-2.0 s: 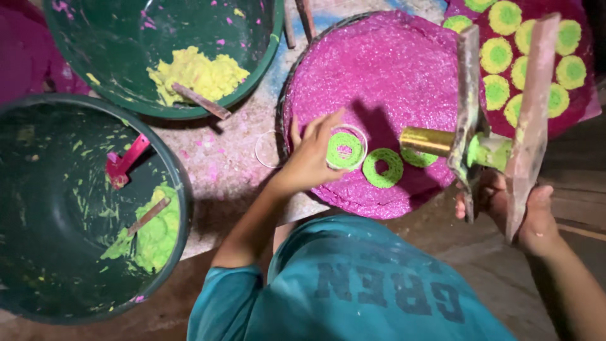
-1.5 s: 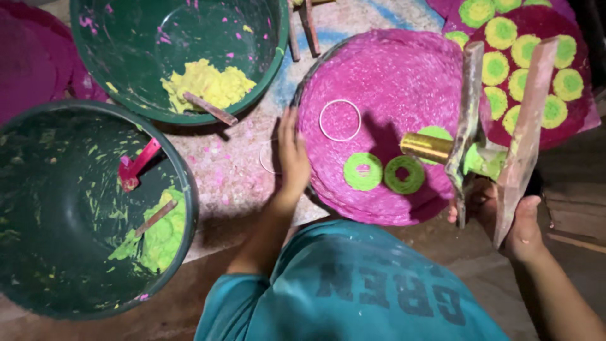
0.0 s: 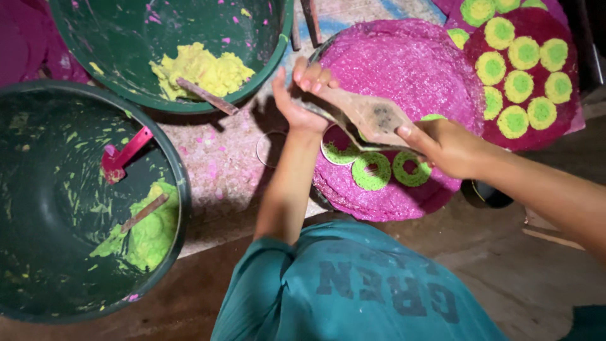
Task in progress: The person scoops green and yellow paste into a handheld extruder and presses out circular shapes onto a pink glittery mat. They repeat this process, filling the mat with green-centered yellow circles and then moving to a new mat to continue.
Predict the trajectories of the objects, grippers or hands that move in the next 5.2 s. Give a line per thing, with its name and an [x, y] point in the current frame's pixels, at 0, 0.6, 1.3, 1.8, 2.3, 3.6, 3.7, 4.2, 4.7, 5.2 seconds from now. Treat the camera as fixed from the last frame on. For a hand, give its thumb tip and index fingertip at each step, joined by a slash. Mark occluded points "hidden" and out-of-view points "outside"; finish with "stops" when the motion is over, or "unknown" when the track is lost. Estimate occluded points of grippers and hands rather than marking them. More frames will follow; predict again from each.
wooden hand extruder with brass nozzle: [371, 123] [377, 133] [500, 140] [482, 138] [395, 134] [359, 114] [375, 113] [496, 143] [444, 165] [487, 329]
white plastic ring mold: [341, 145] [341, 145] [368, 112] [351, 129] [351, 129] [351, 129] [351, 129] [348, 133] [357, 73] [357, 73]
round pink glittery mat: [396, 116] [396, 116] [396, 116] [393, 128] stops
left hand: [277, 68]/[296, 81] [296, 84]/[320, 83] [346, 119]/[335, 65] [332, 141]/[336, 129] [334, 65]/[352, 49] [286, 60]/[301, 73] [298, 65]/[321, 67] [347, 157]/[351, 100] [431, 188]/[437, 156] [448, 318]/[452, 296]
right hand: [401, 129]/[412, 155] [419, 140]/[428, 168] [551, 184]/[479, 170] [529, 177]/[466, 168] [436, 142]/[421, 176] [396, 114]/[402, 128] [418, 114]/[421, 132] [532, 180]/[481, 184] [477, 206]/[475, 187] outside/[547, 299]

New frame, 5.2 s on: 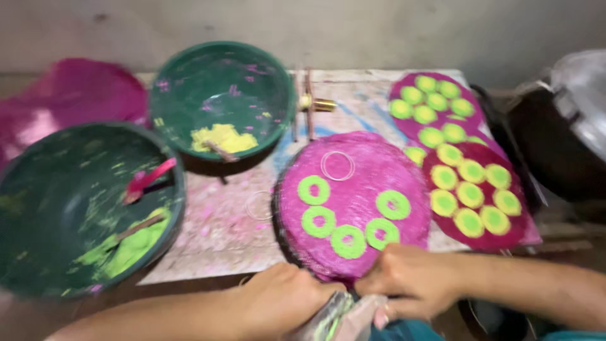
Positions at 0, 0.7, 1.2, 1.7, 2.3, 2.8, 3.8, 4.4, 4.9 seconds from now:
wooden hand extruder with brass nozzle: [341, 320] outside outside outside outside outside outside outside outside
wooden spatula for green paste: [140, 227] [107, 238] [84, 246] [118, 222] [82, 244] outside outside outside outside
left hand: [320, 317]/[330, 303] outside/[45, 284] outside outside outside [25, 256]/[7, 226] [13, 243]/outside [8, 253]/outside outside
right hand: [379, 326]/[385, 296] [59, 191]/[24, 190] [104, 232]/[98, 225] [114, 230]/[119, 231] [62, 249]/[71, 245] [14, 244]/[8, 237] outside [0, 223]/outside outside

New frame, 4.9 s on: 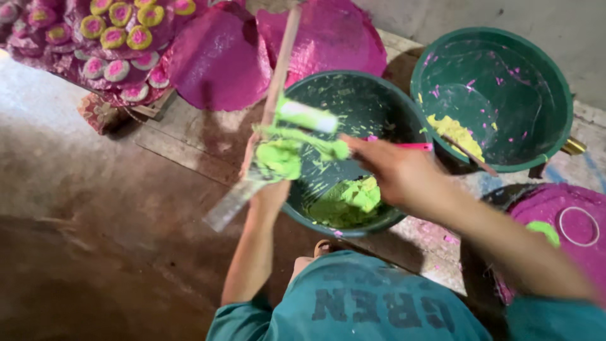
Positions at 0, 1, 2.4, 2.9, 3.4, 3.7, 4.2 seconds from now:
wooden hand extruder with brass nozzle: [276, 142] [309, 122] outside outside outside outside [601, 305]
white plastic ring mold: [579, 226] [579, 226] [579, 226] [579, 226] [538, 262] [550, 265] [569, 268]
round pink glittery mat: [561, 248] [561, 248] [543, 268] [575, 265] outside outside outside
wooden spatula for green paste: [322, 144] [365, 204] [376, 194] stops
left hand: [294, 149]/[274, 127] [321, 159]/[316, 138] [504, 184]/[506, 172] [454, 233]/[453, 210] [500, 279]/[513, 277] [516, 281]/[538, 269] [576, 207]/outside
right hand: [371, 169]/[347, 138] [380, 208]/[369, 186] outside outside outside outside/[602, 339] outside

